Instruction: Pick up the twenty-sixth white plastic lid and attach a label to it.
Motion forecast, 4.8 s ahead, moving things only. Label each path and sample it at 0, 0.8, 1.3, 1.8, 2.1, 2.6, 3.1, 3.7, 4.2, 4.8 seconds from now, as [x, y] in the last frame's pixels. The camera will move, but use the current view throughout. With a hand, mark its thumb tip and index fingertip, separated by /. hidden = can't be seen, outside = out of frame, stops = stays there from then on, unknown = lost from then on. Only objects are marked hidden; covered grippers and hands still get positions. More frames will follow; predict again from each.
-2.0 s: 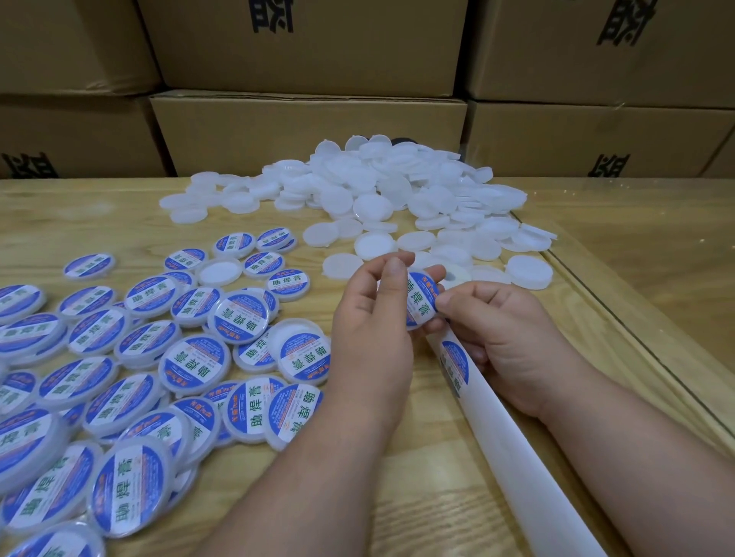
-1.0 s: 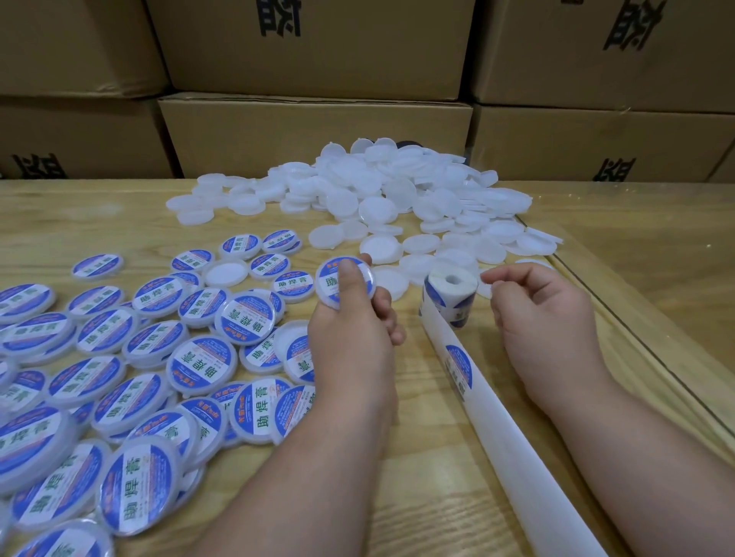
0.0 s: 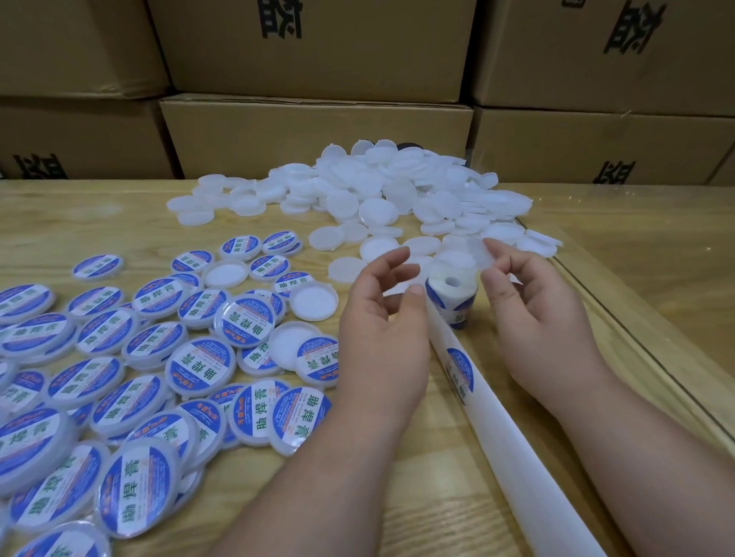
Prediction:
label roll with trailing backing strip: [450, 296] [450, 296] [457, 279] [458, 277] [458, 275] [457, 276] [456, 277] [447, 294] stops
white plastic lid: [467, 255] [389, 290] [427, 316] [437, 324] [439, 326] [441, 335] [445, 338] [394, 318] [389, 310] [398, 302]
round blue and white label: [459, 372] [461, 373] [478, 342] [489, 335] [491, 338] [481, 330] [485, 340] [410, 267] [433, 296] [451, 272]
left hand: [413, 281]/[410, 245] [405, 283]/[409, 287] [456, 321]/[465, 297] [490, 323]/[483, 304] [486, 322]/[481, 326] [497, 323]/[477, 340] [480, 326]/[496, 348] [398, 290]/[405, 277] [410, 309]/[418, 279] [374, 275]/[395, 266]
right hand: [483, 268]/[482, 281] [441, 308]/[465, 345] [466, 311]/[472, 337] [475, 310]/[476, 326] [479, 309]/[490, 330] [470, 310]/[474, 338] [476, 306]/[497, 339] [455, 330]/[483, 352] [459, 298]/[454, 288] [488, 275]/[451, 292]

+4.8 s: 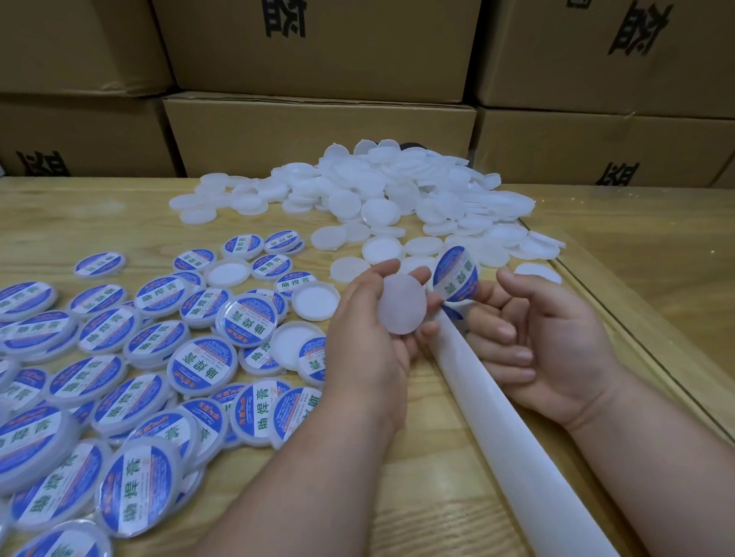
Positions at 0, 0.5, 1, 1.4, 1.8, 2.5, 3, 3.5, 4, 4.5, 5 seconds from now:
white plastic lid: [402, 303] [401, 306] [404, 305] [403, 302] [402, 302] [406, 302] [390, 297] [370, 291] [357, 277] [310, 282] [300, 342]
round blue and white label: [455, 273] [415, 298] [410, 303] [409, 302] [405, 302] [408, 302] [391, 297] [369, 290] [357, 276] [310, 281] [300, 339]
white plastic lid: [537, 273] [537, 273] [537, 273] [537, 273] [537, 273] [537, 273] [537, 273] [537, 273] [515, 289] [504, 297] [469, 270]
left hand: [377, 275]/[398, 266] [384, 283]/[399, 268] [386, 275]/[397, 267] [384, 278]/[394, 263] [391, 285]/[397, 266] [395, 282]/[399, 267] [398, 302]/[387, 263] [385, 269]/[367, 257] [381, 256]/[376, 264] [309, 260]/[363, 260] [436, 275]/[427, 254]
right hand: [493, 276]/[455, 293] [495, 286]/[430, 316] [493, 287]/[427, 322] [493, 285]/[424, 320] [495, 285]/[418, 319] [496, 284]/[421, 318] [493, 289]/[407, 316] [555, 272]/[542, 256] [503, 302]/[505, 289] [482, 305]/[501, 284] [454, 292]/[485, 250]

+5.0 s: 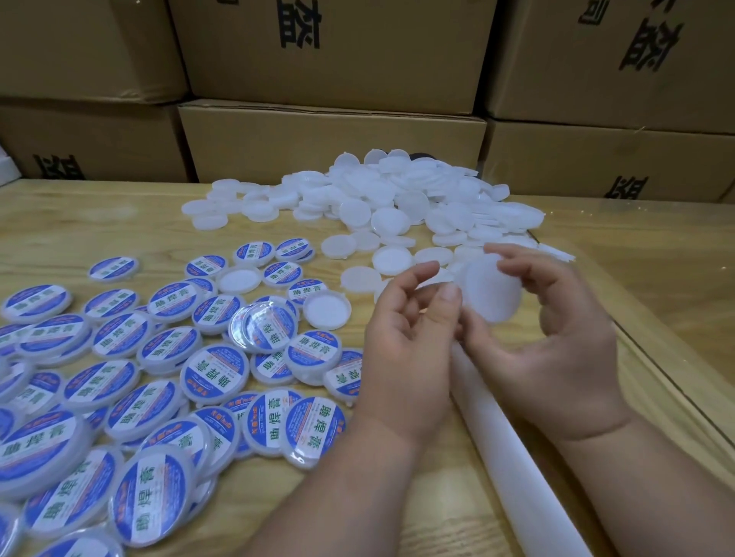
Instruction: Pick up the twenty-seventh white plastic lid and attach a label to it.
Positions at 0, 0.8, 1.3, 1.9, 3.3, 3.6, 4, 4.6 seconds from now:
label roll with trailing backing strip: [474, 313] [474, 313] [462, 321] [471, 329] [470, 343] [467, 339] [468, 339] [474, 345]
white plastic lid: [490, 287] [391, 311] [395, 307] [402, 354] [403, 372] [397, 370] [406, 370] [360, 355]
round blue and white label: hidden hidden hidden [440, 333] [437, 331] [433, 335] [441, 348] [406, 319]
left hand: [452, 289]/[442, 267] [370, 278]/[397, 269] [436, 273]/[392, 269] [410, 329]/[418, 309] [431, 335]/[425, 329] [438, 339]/[426, 332] [442, 340]/[433, 334] [378, 331]/[403, 317]
right hand: [468, 305]/[501, 265] [530, 303]/[514, 298] [446, 340]/[466, 358] [453, 376]/[443, 377] [458, 380]/[431, 367] [466, 381]/[416, 353] [441, 371]/[428, 367] [479, 372]/[444, 309]

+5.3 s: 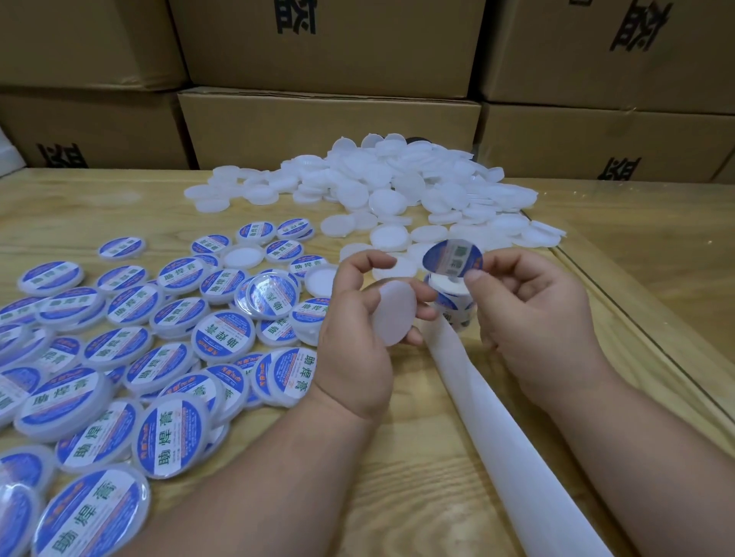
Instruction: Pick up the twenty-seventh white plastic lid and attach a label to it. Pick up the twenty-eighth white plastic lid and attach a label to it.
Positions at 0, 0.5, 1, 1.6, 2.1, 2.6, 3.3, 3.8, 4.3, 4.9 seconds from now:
label roll with trailing backing strip: [450, 299] [450, 299] [450, 299] [450, 299] [450, 299] [450, 299] [450, 299] [448, 289] [448, 282] [445, 275]
white plastic lid: [393, 311] [403, 296] [410, 299] [393, 292] [364, 283] [325, 277] [281, 326] stops
white plastic lid: hidden hidden hidden hidden [521, 336] [514, 332] [478, 280] [374, 275] [380, 289] [396, 300]
round blue and white label: [452, 258] [411, 305] [413, 304] [395, 292] [365, 281] [325, 275] [281, 324] stops
left hand: [378, 289]/[392, 261] [386, 285]/[413, 264] [403, 294]/[423, 268] [393, 299]/[401, 257] [339, 255]/[345, 235] [319, 265]/[253, 238] [429, 262]/[427, 266] [388, 266]/[392, 289] [394, 289]/[390, 257] [437, 295]/[421, 281]
right hand: [472, 274]/[471, 275] [428, 300]/[432, 320] [433, 297]/[427, 320] [432, 303]/[414, 301] [519, 269]/[513, 269] [499, 350]/[490, 303] [468, 309]/[474, 240] [445, 300]/[449, 276] [427, 324]/[431, 334] [452, 334]/[408, 308]

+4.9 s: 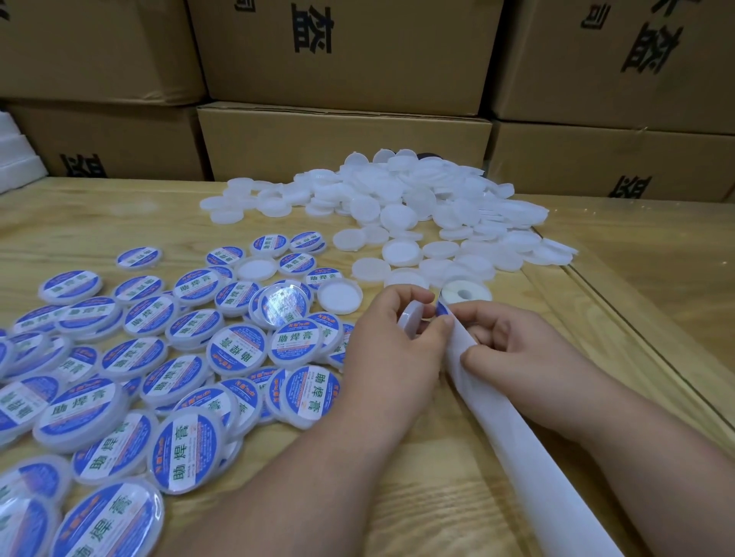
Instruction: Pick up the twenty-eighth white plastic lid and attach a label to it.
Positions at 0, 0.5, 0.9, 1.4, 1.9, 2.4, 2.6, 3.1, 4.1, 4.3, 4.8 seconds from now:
label roll with trailing backing strip: [465, 299] [466, 298] [468, 293] [469, 290] [468, 313] stops
white plastic lid: [410, 318] [415, 320] [382, 309] [393, 312] [374, 307] [389, 312] [399, 323] [410, 311] [411, 309] [406, 306] [398, 301]
round blue and white label: [442, 310] [444, 315] [446, 319] [433, 316] [421, 306] [445, 304] [470, 269] [422, 313] [413, 309] [407, 306] [398, 301]
left hand: [452, 314]/[436, 299] [458, 310]/[444, 303] [408, 293]/[409, 287] [419, 306]/[419, 294] [401, 302]/[402, 286] [424, 296]/[429, 292] [381, 302]/[391, 284] [387, 282]/[414, 271] [417, 283]/[422, 272] [421, 289]/[416, 266] [428, 287]/[418, 277]
right hand: [467, 354]/[422, 326] [457, 348]/[438, 344] [472, 343]/[441, 323] [477, 346]/[444, 317] [470, 315]/[463, 285] [464, 313]/[463, 306] [488, 286]/[490, 287] [501, 298]/[445, 325] [501, 293]/[434, 326] [517, 291]/[429, 322] [511, 276]/[490, 272]

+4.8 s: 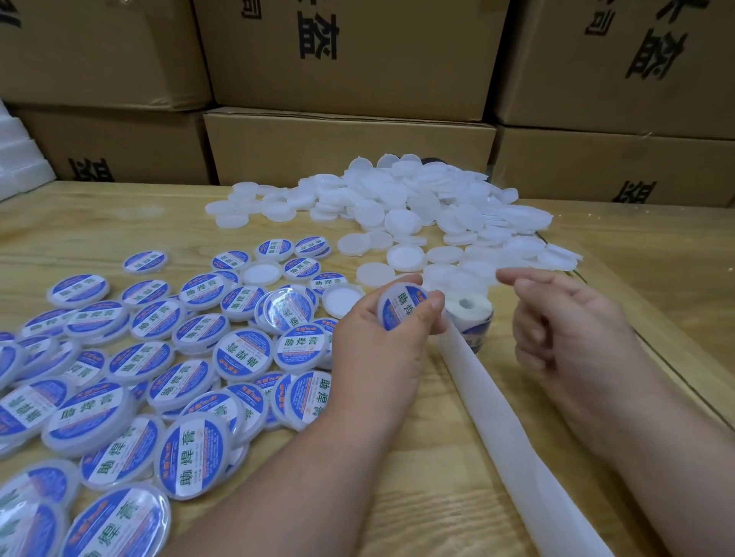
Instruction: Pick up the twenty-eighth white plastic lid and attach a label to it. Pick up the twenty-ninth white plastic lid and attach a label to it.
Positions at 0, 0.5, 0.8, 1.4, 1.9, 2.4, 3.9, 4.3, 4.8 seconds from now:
white plastic lid with blue label: [342, 300] [342, 300] [342, 300] [342, 300] [342, 300] [333, 278] [339, 280] stops
label roll with trailing backing strip: [467, 319] [469, 318] [502, 312] [503, 309] [513, 310] [526, 308] [516, 298] [522, 299] [515, 296]
white plastic lid: [303, 346] [303, 346] [303, 346] [303, 346] [296, 333] hidden hidden hidden hidden
white plastic lid: [403, 307] [371, 288] [354, 284] [329, 389] stops
round blue and white label: [303, 343] [303, 343] [303, 343] [303, 343] [295, 330] hidden hidden hidden hidden
round blue and white label: [403, 307] [371, 287] [354, 284] [330, 388] stops
white plastic lid: hidden [412, 287] [412, 287] [412, 287] [412, 287] hidden [439, 302] [443, 308] [430, 303]
left hand: [433, 293]/[422, 284] [391, 279]/[422, 309] [378, 266]/[410, 277] [441, 324]/[465, 319] [449, 331]/[409, 278] [446, 291]/[405, 264] [466, 284]/[455, 292] [490, 315]/[471, 302] [441, 301]/[453, 295]
right hand: [516, 283]/[495, 279] [459, 332]/[469, 312] [496, 319]/[498, 301] [510, 296]/[520, 348] [477, 331]/[503, 368] [495, 342]/[518, 366] [494, 339]/[482, 336] [488, 334]/[467, 327] [501, 336]/[473, 310]

